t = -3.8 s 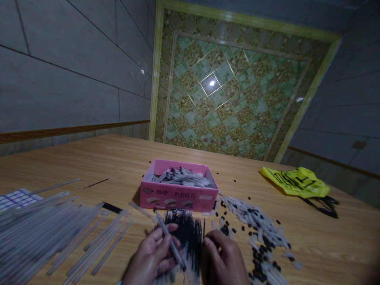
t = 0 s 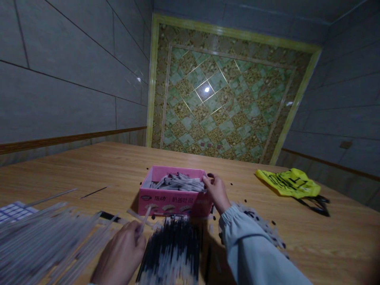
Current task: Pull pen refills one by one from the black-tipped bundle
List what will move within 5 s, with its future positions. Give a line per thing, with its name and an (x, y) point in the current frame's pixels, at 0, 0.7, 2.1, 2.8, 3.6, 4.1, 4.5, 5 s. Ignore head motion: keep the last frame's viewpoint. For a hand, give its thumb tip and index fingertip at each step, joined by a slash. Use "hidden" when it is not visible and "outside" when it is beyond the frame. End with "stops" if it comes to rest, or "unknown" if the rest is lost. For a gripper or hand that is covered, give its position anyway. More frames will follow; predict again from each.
translucent pen barrel: (143, 223) (164, 238) (165, 240) (162, 238) (161, 240) (166, 244) (169, 248) (157, 238)
black-tipped pen refill: hidden hidden hidden hidden (210, 248) (210, 251) (200, 255) hidden
left hand: (141, 232)/(144, 235) (171, 233)/(167, 232) (172, 235)/(166, 233) (170, 233)/(165, 232) (167, 240)/(165, 237) (173, 242)/(172, 243) (180, 246)/(175, 248) (158, 238)/(160, 233)
right hand: (203, 177)/(203, 180) (220, 261)/(215, 259) (200, 275)/(199, 275) outside (220, 249)/(222, 248) (217, 256)/(218, 254) (207, 264)/(205, 259) (227, 235)/(224, 232)

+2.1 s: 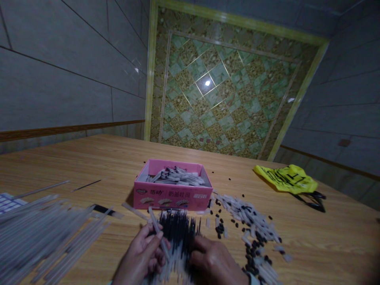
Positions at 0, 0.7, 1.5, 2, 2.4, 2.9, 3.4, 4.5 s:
translucent pen barrel: (159, 235) (156, 233) (156, 235) (160, 239) (164, 243) (151, 233) (153, 234) (161, 240)
black-tipped pen refill: hidden hidden (206, 245) (206, 248) (195, 252) hidden hidden hidden
left hand: (167, 230)/(161, 228) (164, 228)/(160, 227) (162, 234)/(160, 232) (168, 237)/(167, 238) (174, 241)/(170, 243) (153, 233)/(154, 227) (156, 235)/(156, 230) (168, 239)/(168, 238)
right hand: (195, 269)/(194, 269) (185, 283)/(184, 282) (217, 246)/(218, 245) (213, 253)/(214, 251) (203, 261)/(201, 255) (224, 229)/(220, 227) (219, 238)/(215, 237) (197, 248)/(194, 251)

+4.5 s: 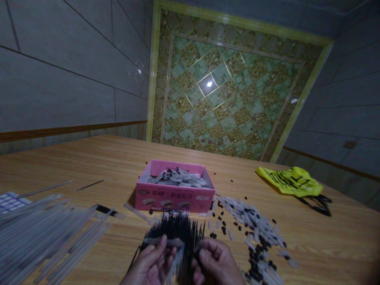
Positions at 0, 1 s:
right hand: (199, 252)/(197, 254) (194, 257)/(191, 262)

